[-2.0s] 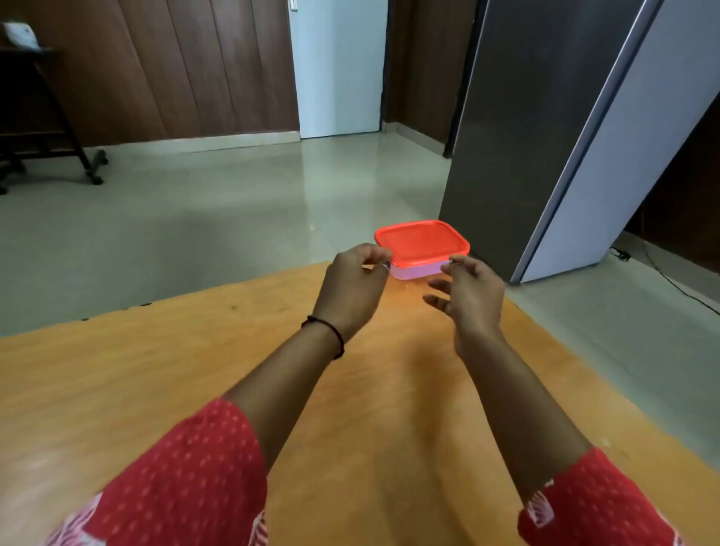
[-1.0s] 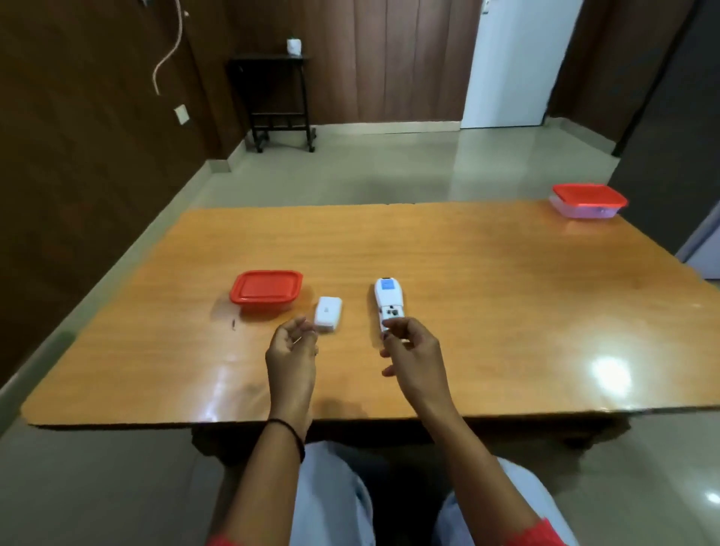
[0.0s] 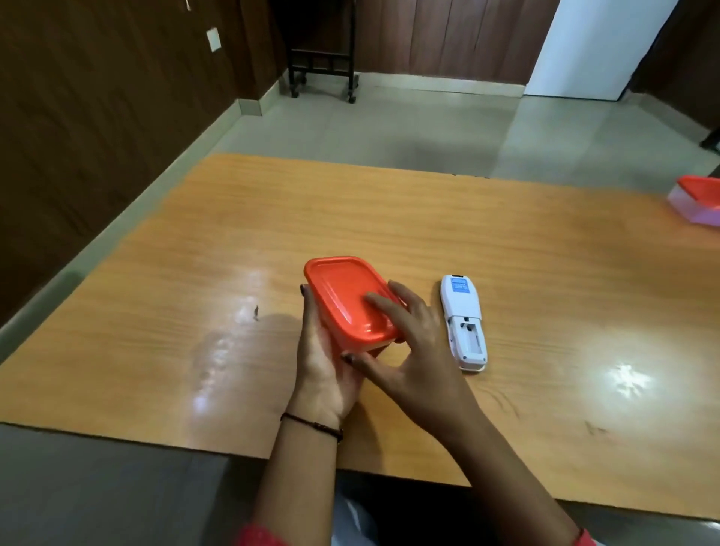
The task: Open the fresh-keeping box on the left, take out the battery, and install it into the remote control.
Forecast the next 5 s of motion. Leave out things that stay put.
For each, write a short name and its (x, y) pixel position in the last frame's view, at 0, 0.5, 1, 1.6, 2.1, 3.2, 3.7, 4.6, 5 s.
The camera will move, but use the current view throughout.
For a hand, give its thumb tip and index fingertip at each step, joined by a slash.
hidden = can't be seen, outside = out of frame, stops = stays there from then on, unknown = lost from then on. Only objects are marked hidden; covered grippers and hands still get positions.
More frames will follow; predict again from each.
red plastic lid: (352, 298) (372, 317) (362, 322) (467, 265) (571, 381) (591, 383) stops
clear plastic container: (347, 342) (369, 360) (360, 369) (382, 334) (422, 351) (372, 381) stops
blue battery: hidden hidden hidden (389, 316) (424, 330) (435, 308) (489, 329) (470, 332) (468, 331)
blue battery: hidden hidden hidden (394, 324) (425, 335) (382, 365) stops
left hand: (311, 285)/(363, 288) (341, 297)/(401, 312) (340, 307)/(387, 319) (345, 295)/(392, 305) (390, 308)/(417, 323) (363, 323)/(354, 299) (472, 348)/(472, 325) (463, 345)/(468, 327) (460, 340)/(468, 328)
right hand: (346, 354)/(362, 292) (398, 351)/(385, 326) (385, 353)/(373, 336) (528, 260)/(503, 272) (623, 341)/(619, 346) (435, 319)/(436, 316) (490, 333)/(490, 321) (469, 332)/(472, 331) (464, 332)/(472, 341)

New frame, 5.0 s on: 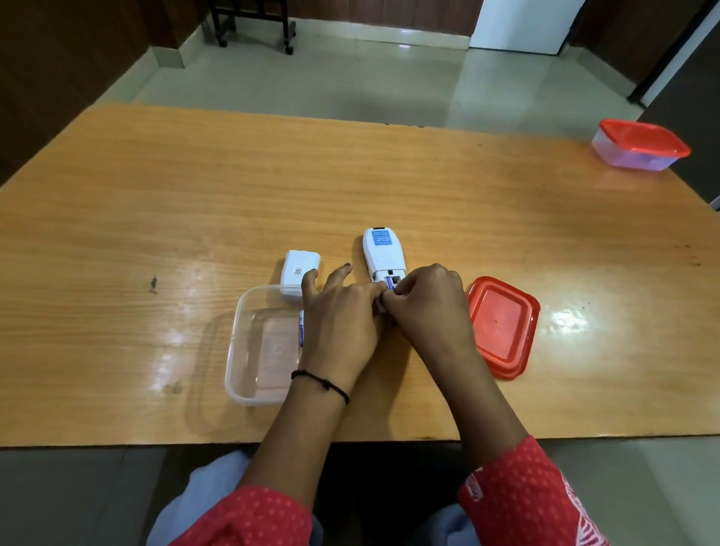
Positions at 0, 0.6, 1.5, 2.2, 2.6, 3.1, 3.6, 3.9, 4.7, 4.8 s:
blue battery: (390, 284) (396, 291) (398, 288) (400, 290) (400, 290) (400, 290) (403, 295) (401, 294) stops
blue battery: (302, 329) (302, 329) hidden hidden (331, 272) (426, 262) (396, 280) (386, 293) stops
left hand: (380, 294)/(390, 281) (397, 297)/(395, 285) (390, 297)/(388, 276) (252, 295)/(258, 278) (248, 284)/(243, 262) (395, 301)/(388, 251) (408, 312)/(386, 262) (403, 307)/(385, 262) (401, 307)/(393, 271) (408, 309)/(394, 267)
right hand: (386, 285)/(397, 295) (407, 291)/(401, 290) (400, 296)/(397, 283) (301, 330)/(288, 327) (318, 286)/(313, 254) (432, 266)/(422, 255) (396, 267)/(403, 262) (389, 271)/(394, 272) (398, 296)/(390, 282) (408, 292)/(400, 267)

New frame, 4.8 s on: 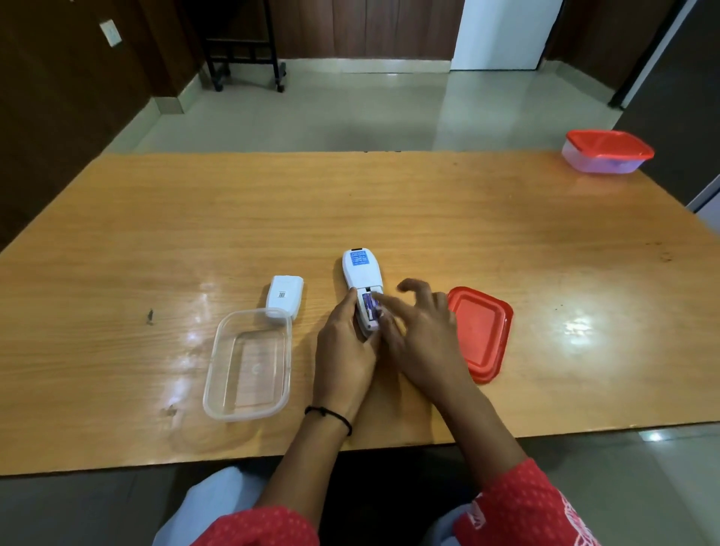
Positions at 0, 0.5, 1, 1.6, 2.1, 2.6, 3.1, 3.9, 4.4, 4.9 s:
red plastic lid: (479, 332) (465, 318) (461, 318) (324, 321) (255, 364) (274, 342) (326, 303) (308, 290) (284, 285) (285, 311)
clear plastic container: (249, 364) (249, 364) (249, 364) (249, 364) (246, 402) (270, 363) (323, 309) hidden hidden (281, 298)
left hand: (383, 322)/(368, 284) (378, 329)/(362, 287) (390, 317)/(364, 287) (228, 295)/(223, 265) (215, 320)/(229, 312) (227, 292)/(247, 294) (272, 263)/(304, 267) (258, 262)/(288, 279) (229, 269)/(263, 275) (233, 269)/(259, 272)
right hand: (380, 306)/(373, 284) (427, 329)/(500, 284) (426, 330)/(492, 284) (348, 308)/(351, 270) (273, 351)/(290, 306) (296, 327)/(313, 283) (351, 285)/(339, 281) (305, 305)/(318, 290) (271, 342)/(294, 299) (293, 359)/(301, 328)

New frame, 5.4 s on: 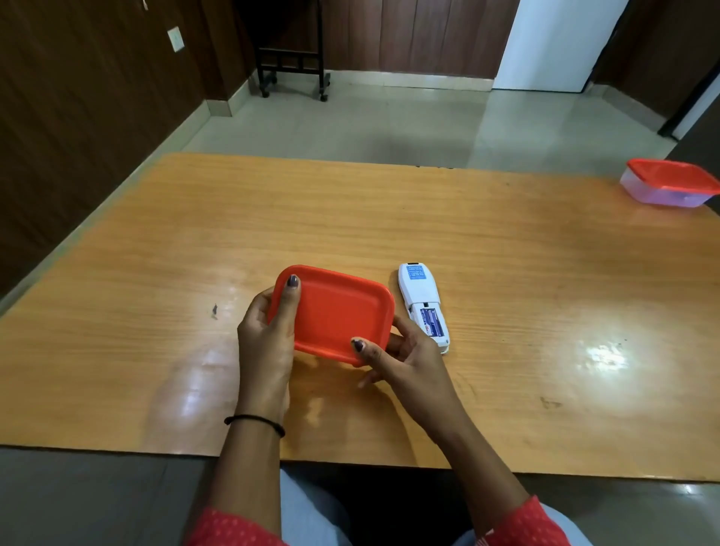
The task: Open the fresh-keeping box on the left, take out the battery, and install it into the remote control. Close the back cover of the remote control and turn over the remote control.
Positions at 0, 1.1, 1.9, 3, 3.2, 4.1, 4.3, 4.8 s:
red plastic lid: (332, 314) (74, 348) (62, 354) stops
white remote control: (423, 306) (423, 306) (423, 306) (423, 301) (416, 308) (403, 294) (417, 286) (446, 263)
white battery cover: (338, 298) (338, 298) (372, 289) (429, 323) (430, 326) (418, 323) (434, 310) (441, 286)
left hand: (295, 276)/(303, 283) outside (330, 289)/(331, 273) (406, 312)/(409, 302) (398, 301)/(412, 299) (388, 286)/(402, 285) (405, 289)/(424, 296) (416, 284)/(415, 275)
right hand: (352, 344)/(359, 314) (60, 363)/(105, 334) (353, 306)/(367, 273) (414, 331)/(428, 313) (412, 338)/(430, 310) (414, 326)/(406, 325) (427, 314)/(422, 302) (446, 279)/(451, 270)

